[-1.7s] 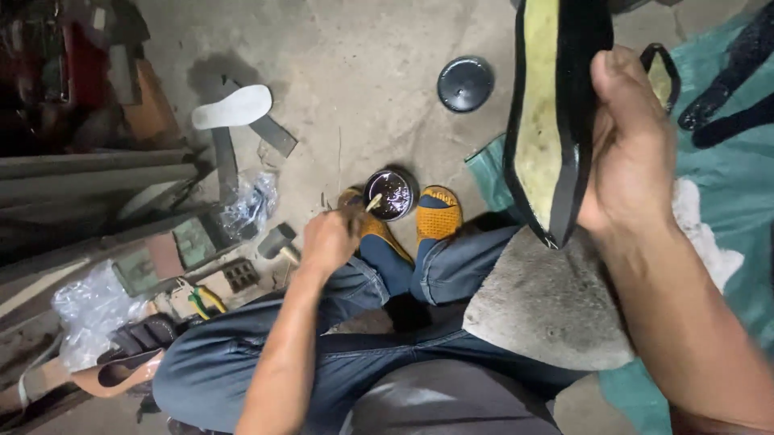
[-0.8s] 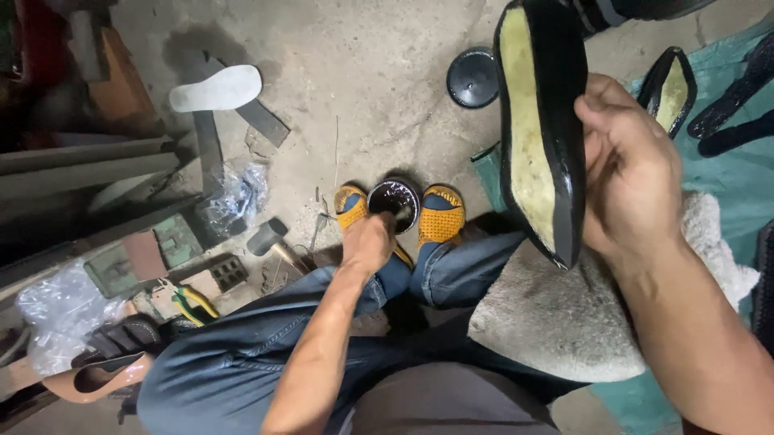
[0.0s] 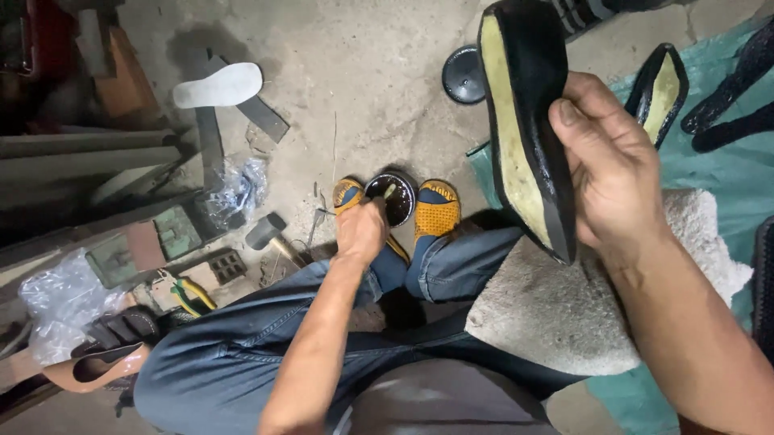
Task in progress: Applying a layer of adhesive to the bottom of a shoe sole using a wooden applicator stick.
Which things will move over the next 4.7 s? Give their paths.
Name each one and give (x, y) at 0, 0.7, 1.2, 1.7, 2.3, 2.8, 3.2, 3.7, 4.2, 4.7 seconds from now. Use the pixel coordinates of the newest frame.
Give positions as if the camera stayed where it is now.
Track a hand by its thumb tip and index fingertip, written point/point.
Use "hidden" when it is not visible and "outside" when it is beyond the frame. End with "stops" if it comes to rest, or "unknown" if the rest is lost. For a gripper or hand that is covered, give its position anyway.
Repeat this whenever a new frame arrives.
black pointed shoe with yellow underside: (526, 127) (518, 139) (530, 140) (544, 144) (544, 143) (551, 148) (534, 154) (554, 139) (560, 157) (553, 139)
pale glue applicator stick: (382, 199) (387, 216) (482, 230) (520, 218) (574, 276) (568, 268) (533, 213) (550, 229) (494, 173) (538, 172)
left hand: (369, 225)/(377, 225) (377, 217)/(383, 212) (468, 253)/(476, 236) (490, 248)/(499, 231) (533, 294)/(548, 280) (535, 294)/(540, 277) (508, 240)/(515, 227) (483, 250)/(524, 245) (467, 208)/(480, 184) (473, 210)/(517, 197)
right hand: (555, 116)/(541, 83) (579, 107)/(559, 83) (573, 107)/(563, 67) (589, 104)/(571, 69) (593, 98)/(571, 66) (595, 107)/(565, 66) (583, 116)/(548, 74) (614, 97)/(578, 62) (602, 126)/(572, 138) (623, 95)/(591, 61)

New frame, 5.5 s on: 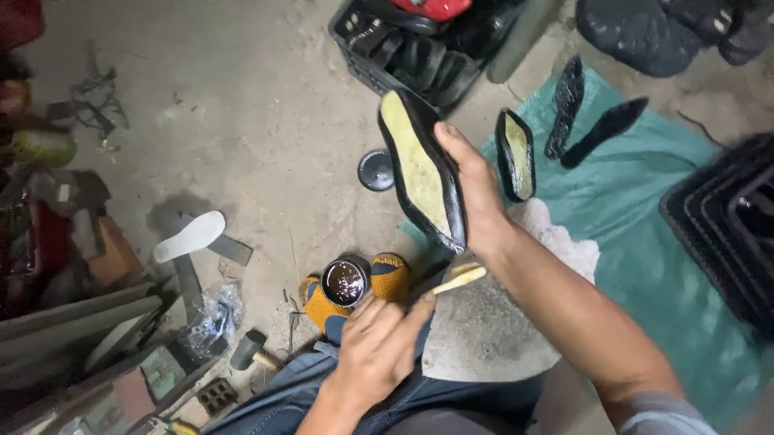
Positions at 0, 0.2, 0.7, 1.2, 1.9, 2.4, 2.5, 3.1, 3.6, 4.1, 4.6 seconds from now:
black pointed shoe with yellow underside: (422, 169) (416, 168) (412, 181) (418, 173) (429, 158) (401, 183) (400, 188) (410, 182) (409, 186) (398, 201) (392, 208)
pale glue applicator stick: (445, 286) (429, 296) (393, 221) (418, 245) (444, 267) (430, 282) (416, 265) (427, 260) (429, 283) (410, 262) (358, 216)
left hand: (410, 312)/(423, 293) (407, 321)/(412, 307) (378, 255)/(386, 240) (381, 274)/(407, 259) (412, 297)/(426, 276) (404, 312)/(411, 297) (385, 295)/(397, 280) (396, 286)/(404, 269) (397, 297)/(416, 292) (379, 278)/(395, 268) (352, 259)/(356, 241)
right hand: (435, 128)/(416, 125) (431, 128)/(413, 130) (427, 142)/(421, 131) (430, 132)/(408, 135) (452, 123)/(427, 122) (419, 159)/(405, 143) (414, 163)/(402, 149) (419, 149)/(413, 134) (424, 154)/(414, 136) (410, 167)/(393, 149) (401, 175)/(379, 171)

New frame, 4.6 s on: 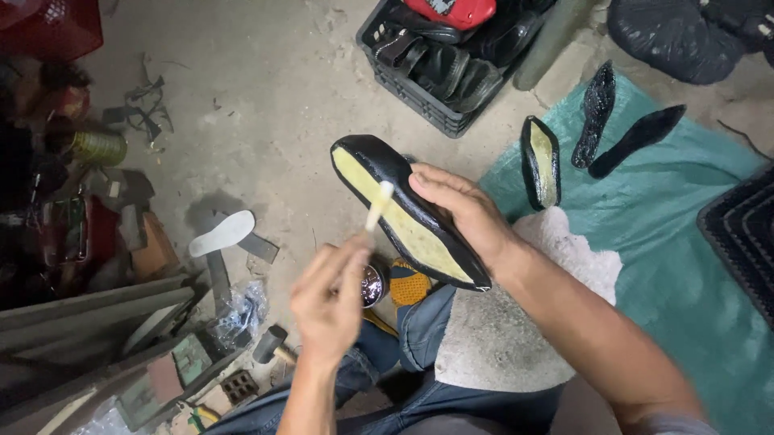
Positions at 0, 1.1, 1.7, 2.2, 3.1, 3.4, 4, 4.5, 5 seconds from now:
black pointed shoe with yellow underside: (405, 213) (436, 179) (419, 195) (435, 182) (416, 191) (407, 190) (407, 196) (406, 198) (396, 214)
pale glue applicator stick: (373, 219) (456, 268) (414, 236) (347, 290) (356, 287) (352, 281) (361, 288) (350, 299) (380, 298)
left hand: (365, 259)/(369, 243) (433, 301)/(444, 279) (394, 271)/(394, 248) (341, 304)/(339, 308) (347, 314)/(361, 313) (345, 303)/(354, 300) (357, 300)/(361, 309) (337, 299)/(346, 296) (369, 325)/(375, 308)
right hand: (414, 181)/(394, 176) (450, 144)/(447, 132) (439, 161)/(429, 172) (450, 145)/(420, 148) (424, 161)/(435, 156) (420, 162)/(420, 170) (416, 168)/(413, 173) (409, 158)/(407, 156) (409, 177)/(415, 165)

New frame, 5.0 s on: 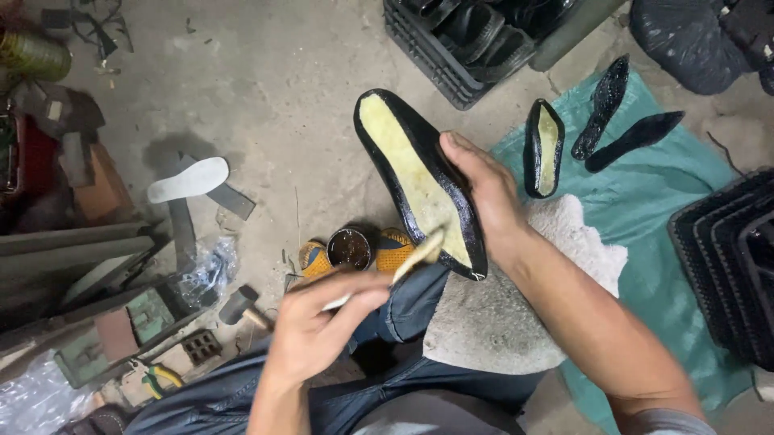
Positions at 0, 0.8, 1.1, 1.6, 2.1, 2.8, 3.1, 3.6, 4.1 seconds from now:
black pointed shoe with yellow underside: (420, 182) (440, 161) (424, 180) (448, 160) (462, 156) (429, 182) (431, 176) (465, 148) (443, 159)
pale glue applicator stick: (397, 272) (451, 272) (396, 205) (438, 267) (462, 271) (389, 178) (412, 201) (326, 258) (341, 249)
left hand: (383, 299)/(389, 282) (427, 298)/(434, 286) (368, 245)/(386, 241) (414, 295)/(418, 284) (437, 302)/(445, 285) (364, 222)/(385, 212) (376, 235)/(396, 219) (320, 277)/(305, 254) (355, 270)/(341, 276)
right hand: (447, 142)/(443, 130) (472, 126)/(447, 124) (467, 140)/(453, 134) (482, 122)/(448, 121) (496, 117)/(471, 124) (467, 143)/(453, 133) (458, 139)/(448, 127) (496, 117)/(479, 127) (467, 130)/(473, 128)

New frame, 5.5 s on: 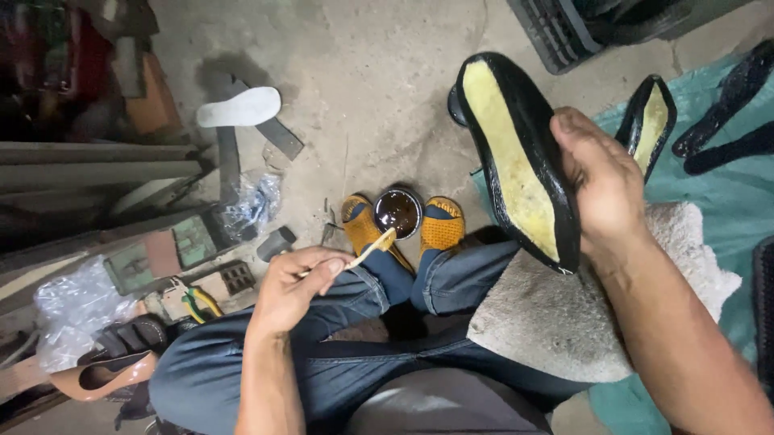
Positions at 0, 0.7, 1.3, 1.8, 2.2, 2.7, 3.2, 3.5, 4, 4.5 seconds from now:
black pointed shoe with yellow underside: (518, 162) (482, 208) (490, 188) (497, 176) (506, 158) (537, 136) (558, 134) (598, 122) (605, 142) (603, 142)
pale glue applicator stick: (362, 256) (403, 218) (444, 182) (469, 186) (517, 207) (539, 262) (563, 262) (585, 278) (563, 266) (571, 271)
left hand: (339, 265)/(352, 261) (382, 246)/(392, 229) (420, 221)/(434, 214) (434, 229)/(446, 213) (466, 227)/(495, 226) (488, 276)/(509, 273) (522, 287)/(536, 266) (532, 304)/(554, 281) (518, 289)/(534, 282) (500, 292)/(536, 282)
right hand: (559, 130)/(550, 118) (517, 168)/(504, 173) (536, 150)/(519, 167) (541, 144)/(528, 155) (557, 123)/(548, 105) (596, 104)/(583, 87) (624, 94)/(608, 83) (664, 82)/(608, 74) (678, 102)/(614, 90) (672, 96)/(621, 100)

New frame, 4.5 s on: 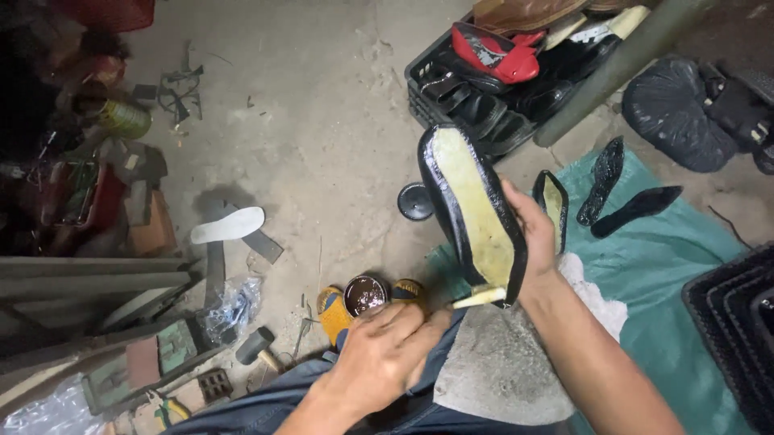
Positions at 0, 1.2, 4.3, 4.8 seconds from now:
black pointed shoe with yellow underside: (474, 214) (450, 225) (616, 266) (603, 252)
pale glue applicator stick: (467, 301) (439, 265) hidden hidden
left hand: (421, 324)/(446, 313) (389, 277)/(414, 277) unknown
right hand: (503, 183)/(475, 188) (478, 199)/(469, 216) (613, 253)/(658, 278) (588, 267)/(638, 248)

